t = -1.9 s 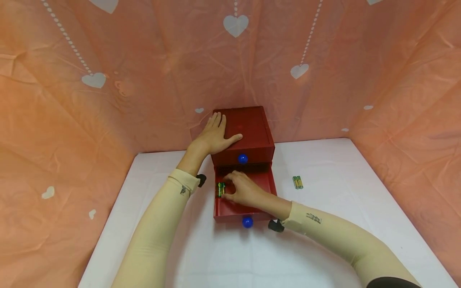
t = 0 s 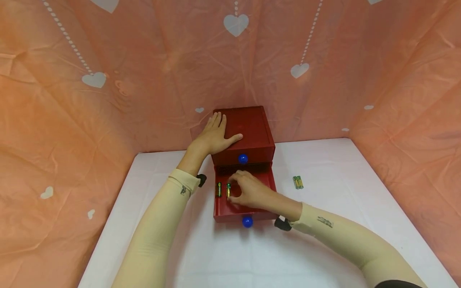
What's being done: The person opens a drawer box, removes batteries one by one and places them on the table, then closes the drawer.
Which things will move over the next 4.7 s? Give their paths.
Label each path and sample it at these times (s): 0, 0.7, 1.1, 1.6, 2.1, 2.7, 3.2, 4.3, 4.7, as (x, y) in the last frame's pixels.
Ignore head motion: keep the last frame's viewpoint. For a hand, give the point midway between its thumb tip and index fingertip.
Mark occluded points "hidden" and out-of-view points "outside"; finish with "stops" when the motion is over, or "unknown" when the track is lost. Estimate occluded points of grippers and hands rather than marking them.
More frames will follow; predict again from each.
green and gold battery: (228, 190) (238, 187) (250, 182) (262, 181) (279, 182) (289, 185) (293, 192) (304, 197) (306, 197)
right hand: (226, 192) (236, 189) (248, 184) (259, 184) (276, 184) (286, 189) (292, 195) (302, 200) (303, 200)

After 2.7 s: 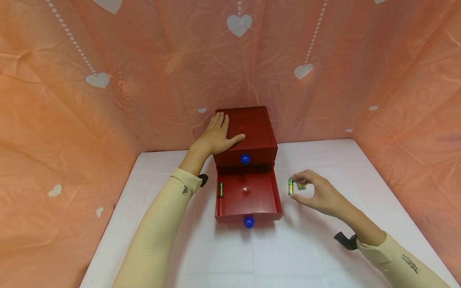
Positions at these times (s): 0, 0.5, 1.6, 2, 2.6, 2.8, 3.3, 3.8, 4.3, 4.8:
green and gold battery: (291, 187) (295, 194) (307, 199) stops
right hand: (289, 190) (294, 196) (304, 202) (305, 202) (305, 202) (305, 202) (305, 201) (300, 190) (289, 187) (272, 185)

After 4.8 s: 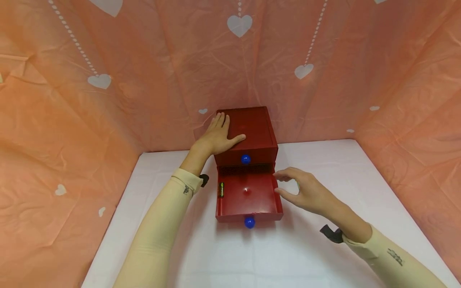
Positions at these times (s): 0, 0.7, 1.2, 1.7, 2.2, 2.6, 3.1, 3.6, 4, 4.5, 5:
right hand: (273, 185) (250, 188) (237, 190) (229, 189) (223, 190) (220, 189) (219, 189) (220, 190) (220, 192) stops

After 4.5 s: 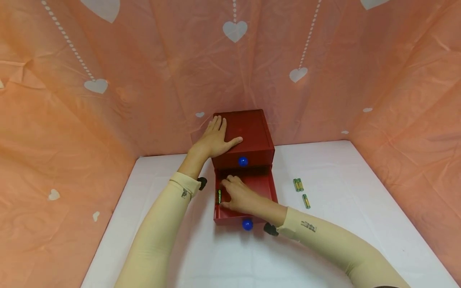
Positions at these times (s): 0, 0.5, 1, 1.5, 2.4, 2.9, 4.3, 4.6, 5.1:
green and gold battery: (220, 197) (220, 197) (220, 195) (219, 191) (232, 186) (246, 182) (289, 187) (295, 188) (298, 194)
right hand: (217, 196) (218, 198) (217, 196) (217, 192) (230, 188) (244, 185) (287, 190) (295, 191) (297, 196)

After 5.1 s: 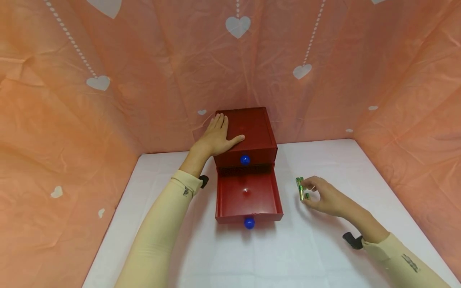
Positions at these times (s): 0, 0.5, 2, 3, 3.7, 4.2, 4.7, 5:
right hand: (300, 195) (301, 198) (301, 202) (301, 199) (292, 198) (284, 200) (273, 207) (268, 218)

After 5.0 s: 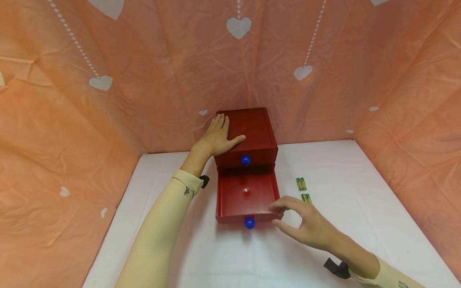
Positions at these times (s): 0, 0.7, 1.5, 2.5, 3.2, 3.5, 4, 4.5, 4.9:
red drawer with blue knob: (249, 198) (249, 198) (249, 198) (248, 197) (248, 193) (248, 191) (247, 187) (246, 183) (246, 180)
right hand: (268, 218) (259, 238) (251, 239) (248, 232) (248, 227) (248, 224) (247, 217) (246, 211) (245, 205)

